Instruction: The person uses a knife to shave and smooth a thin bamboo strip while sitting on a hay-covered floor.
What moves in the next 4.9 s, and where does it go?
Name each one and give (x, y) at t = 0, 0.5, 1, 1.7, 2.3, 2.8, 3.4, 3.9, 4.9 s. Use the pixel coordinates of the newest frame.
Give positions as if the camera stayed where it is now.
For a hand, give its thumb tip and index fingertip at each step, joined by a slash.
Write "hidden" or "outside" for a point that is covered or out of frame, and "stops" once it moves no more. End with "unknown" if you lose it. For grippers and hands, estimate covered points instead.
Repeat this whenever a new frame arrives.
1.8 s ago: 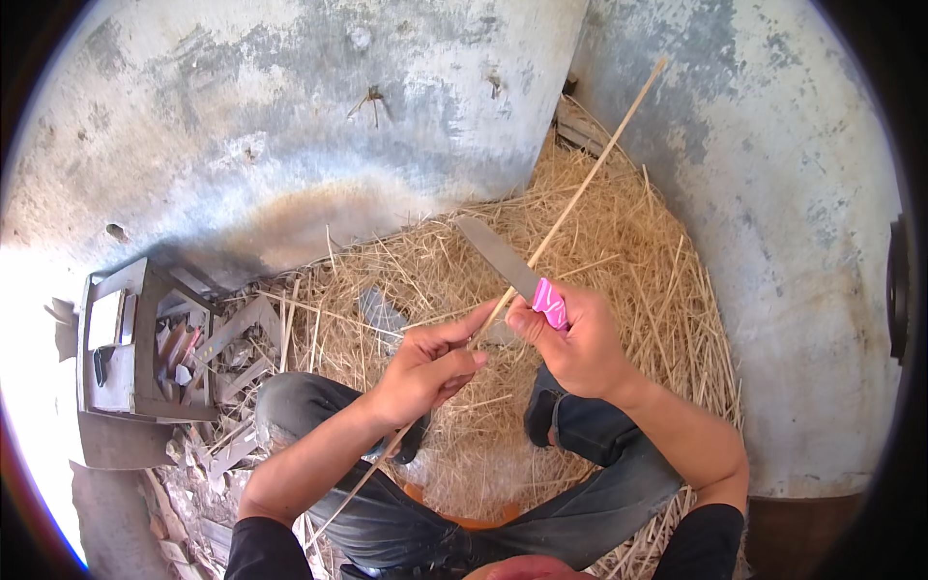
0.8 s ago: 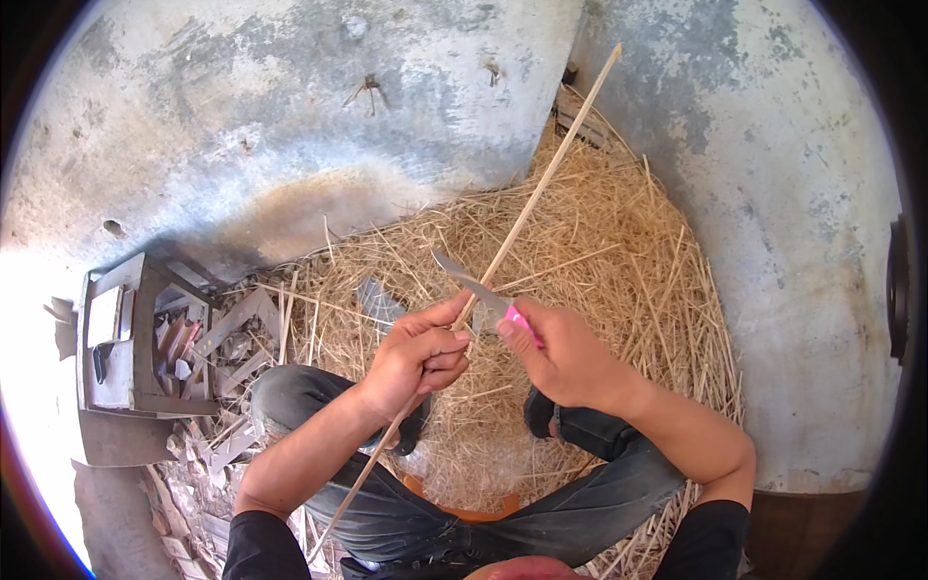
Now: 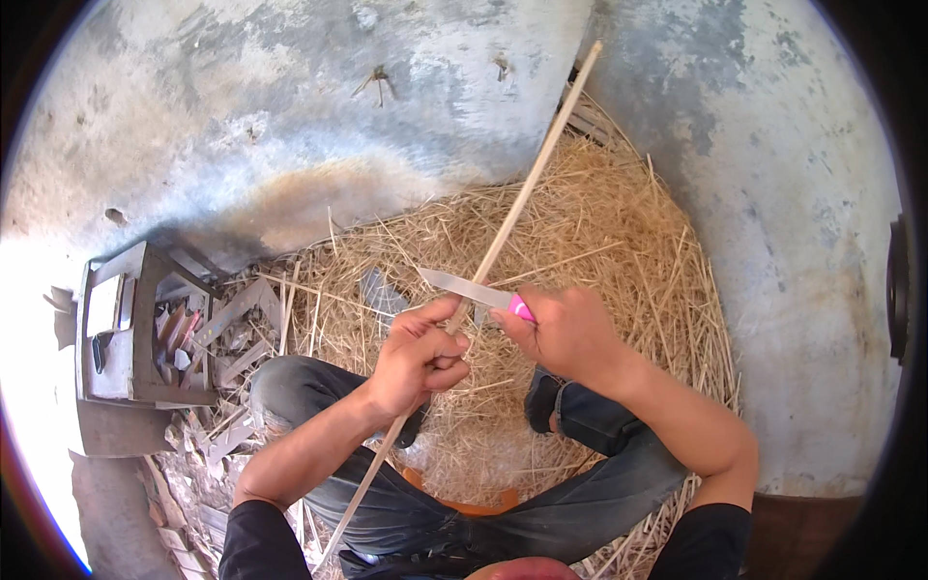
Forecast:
thin bamboo strip: (464, 309) (478, 286) (495, 311) (489, 461) (478, 444) (488, 440) (483, 431) (493, 430) (495, 431)
knife with pink handle: (500, 300) (675, 191) (658, 214) (652, 395) (531, 442) (527, 455) (502, 467) (712, 395) (539, 435)
left hand: (463, 343)/(482, 312) (448, 355)/(478, 297) (486, 348)/(494, 300) (455, 489)/(472, 461) (444, 470)/(452, 450) (454, 470)/(462, 455) (429, 476)/(432, 468) (446, 470)/(446, 463) (448, 476)/(443, 463)
right hand: (498, 315)/(528, 316) (672, 198)/(678, 221) (656, 231)/(657, 248) (650, 403)/(664, 362) (538, 453)/(526, 423) (535, 464)/(523, 444) (538, 463)/(522, 443) (681, 404)/(681, 374) (555, 443)/(536, 424)

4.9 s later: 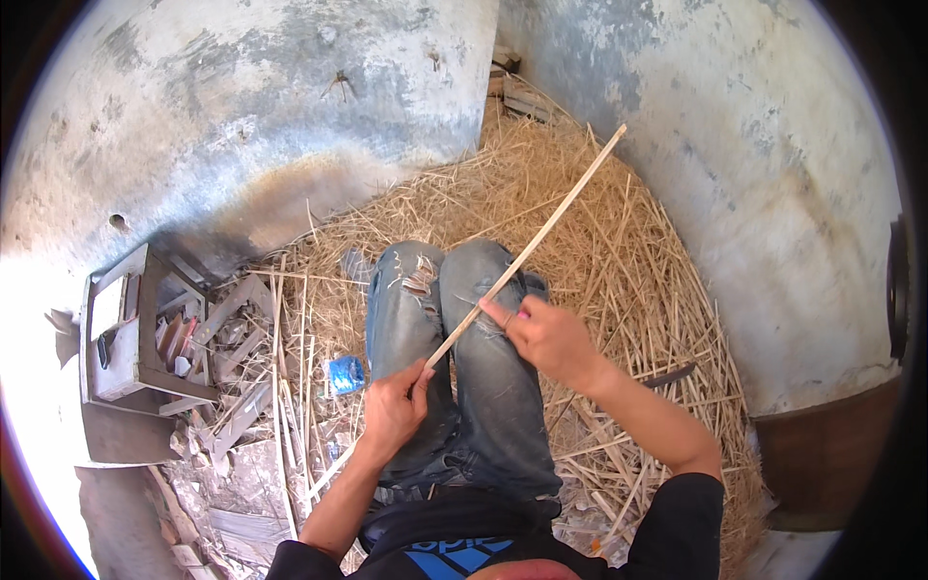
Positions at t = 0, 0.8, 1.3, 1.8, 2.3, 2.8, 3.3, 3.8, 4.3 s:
thin bamboo strip: (464, 325) (451, 336) (454, 337) (443, 343) (420, 350) (420, 349) (421, 343) (414, 352) (426, 338)
knife with pink handle: (500, 312) (555, 267) (580, 240) (525, 302) (600, 236) (633, 218) (600, 231) (616, 225) (546, 250)
left hand: (429, 373)/(423, 365) (413, 382)/(410, 373) (404, 390)/(402, 384) (378, 406)/(376, 403) (345, 420)/(344, 420) (341, 417)/(340, 417) (351, 408)/(351, 400) (341, 402)/(344, 395) (352, 389)/(354, 383)
right hand: (517, 320)/(494, 300) (542, 283)/(546, 291) (570, 262)/(562, 235) (529, 311)/(507, 297) (587, 226)/(583, 219) (609, 213)/(613, 202) (568, 229)/(573, 223) (612, 231)/(605, 225) (546, 259)/(549, 233)

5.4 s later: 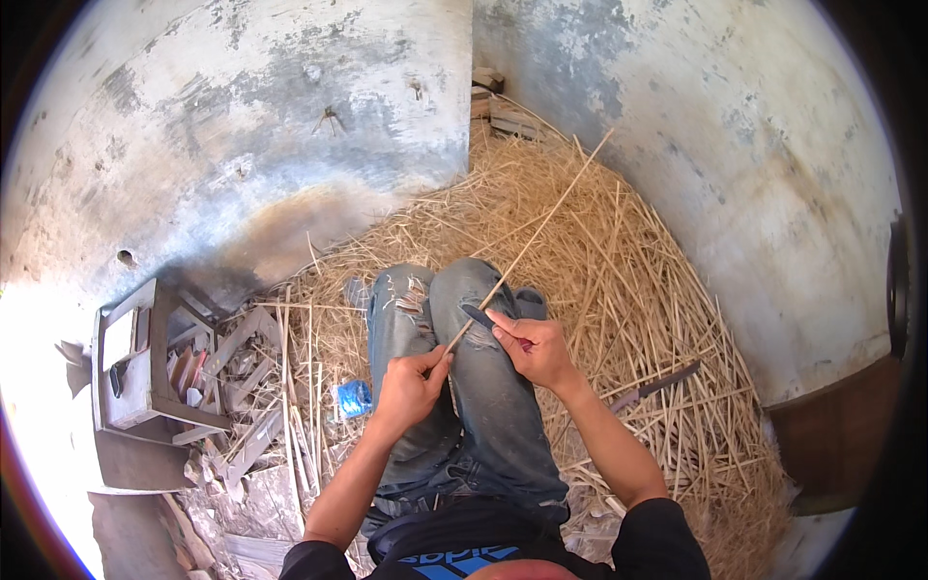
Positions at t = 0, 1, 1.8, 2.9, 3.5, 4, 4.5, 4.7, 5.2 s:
knife with pink handle: (500, 329) (504, 305) (527, 276) (512, 294) (533, 265) (477, 320) (518, 300) (484, 322) (578, 274)
right hand: (501, 332)/(493, 310) (508, 303)/(493, 282) (531, 291)/(523, 277) (516, 302)/(513, 275) (532, 276)/(530, 252) (487, 324)/(474, 299) (493, 316)/(499, 293) (469, 338)/(471, 310) (542, 278)/(539, 269)

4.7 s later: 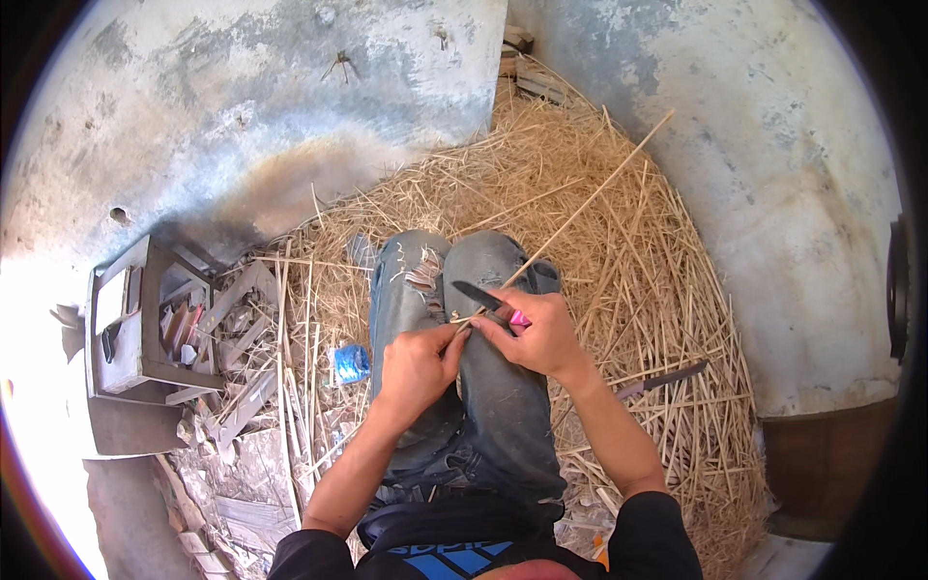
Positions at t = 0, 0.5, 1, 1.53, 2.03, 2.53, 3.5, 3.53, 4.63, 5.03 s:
thin bamboo strip: (473, 318) (471, 314) (470, 316) (467, 319) (445, 349) (440, 338) (474, 320) (474, 321) (469, 327) (452, 363)
knife with pink handle: (500, 307) (613, 267) (544, 284) (508, 297) (554, 252) (541, 268) (508, 307) (507, 308) (499, 309) (504, 295)
left hand: (465, 336)/(461, 332) (456, 342)/(453, 332) (457, 344)/(455, 334) (455, 346)/(449, 334) (425, 384)/(419, 386) (417, 381)/(412, 373) (470, 341)/(467, 336) (470, 340)/(466, 337) (469, 346)/(464, 338) (440, 390)/(438, 385)
right hand: (482, 325)/(487, 292) (571, 266)/(568, 255) (535, 285)/(541, 308) (496, 301)/(524, 299) (546, 255)/(562, 277) (539, 269)/(544, 280) (496, 315)/(525, 317) (495, 317)/(525, 319) (491, 313)/(522, 327) (496, 299)/(523, 322)

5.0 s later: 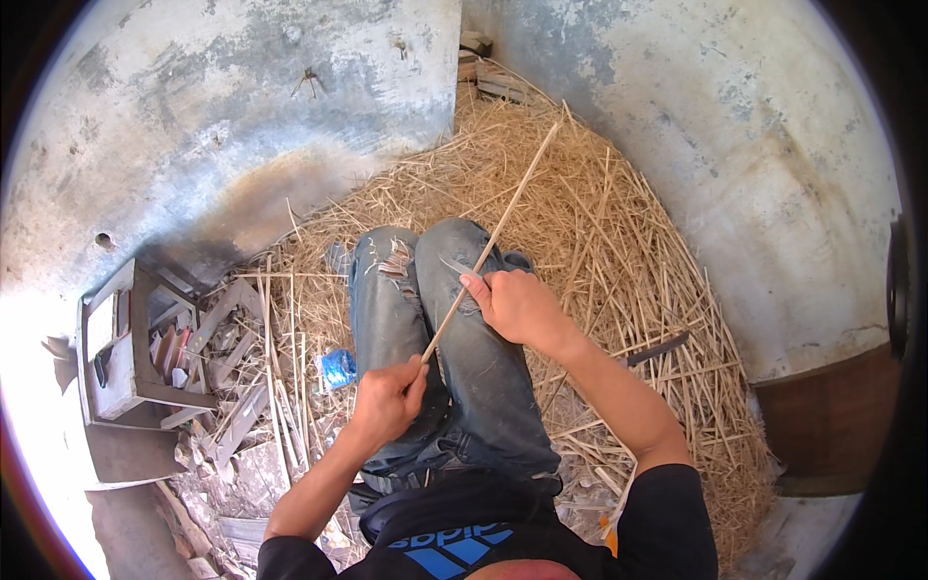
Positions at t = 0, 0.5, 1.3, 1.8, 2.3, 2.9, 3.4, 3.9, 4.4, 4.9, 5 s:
thin bamboo strip: (432, 345) (395, 377) (372, 399) (371, 400) (398, 380) (453, 328) (449, 339) (425, 365) (412, 351) (399, 341) (394, 333)
knife with pink handle: (476, 277) (475, 277) (498, 271) (504, 268) (518, 275) (496, 282) (517, 246) (544, 203) (584, 155) (504, 186) (483, 195)
left hand: (424, 372)/(421, 368) (368, 417)/(366, 413) (337, 448)/(336, 440) (337, 445)/(333, 451) (370, 428)/(367, 420) (458, 328)/(451, 319) (452, 347)/(448, 333) (426, 375)/(424, 359) (405, 381)/(404, 366) (406, 361)/(410, 332) (408, 335)/(412, 302)
right hand: (468, 280)/(496, 302) (471, 276)/(499, 301) (482, 269)/(508, 285) (495, 274)/(522, 279) (515, 280)/(534, 299) (489, 285)/(512, 300) (505, 251)/(527, 276) (538, 205)/(560, 233) (549, 152)/(552, 163) (461, 169)/(462, 185) (452, 185)/(454, 205)

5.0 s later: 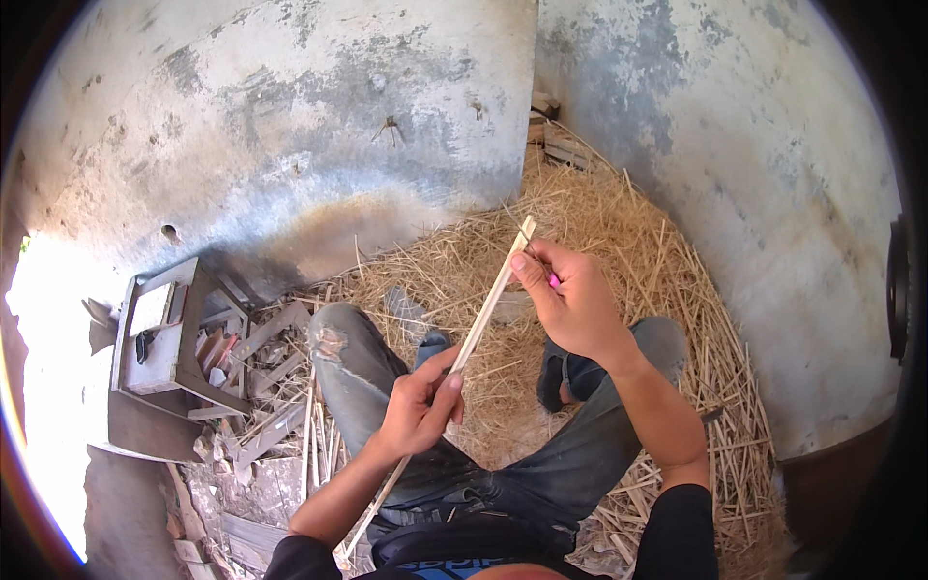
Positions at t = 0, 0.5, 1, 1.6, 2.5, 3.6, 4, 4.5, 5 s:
thin bamboo strip: (450, 380) (459, 365) (412, 365) (475, 363) (444, 373) (513, 412) (544, 444) (569, 464) (602, 479)
knife with pink handle: (545, 268) (637, 226) (648, 221) (613, 250) (582, 261) (593, 330) (628, 395) (653, 418) (675, 435)
left hand: (460, 383)/(468, 355) (465, 372)/(471, 336) (420, 373)/(420, 343) (469, 380)/(475, 371) (456, 368)/(452, 368) (488, 462)/(504, 431) (468, 404)/(462, 367) (516, 370)/(527, 343) (562, 493)/(567, 478)
right hand: (519, 257)/(519, 274) (612, 208)/(607, 216) (610, 205)/(615, 226) (571, 251)/(572, 270) (580, 270)/(578, 244) (550, 331)/(559, 297) (610, 389)/(601, 387) (649, 406)/(642, 413) (682, 432)/(671, 436)

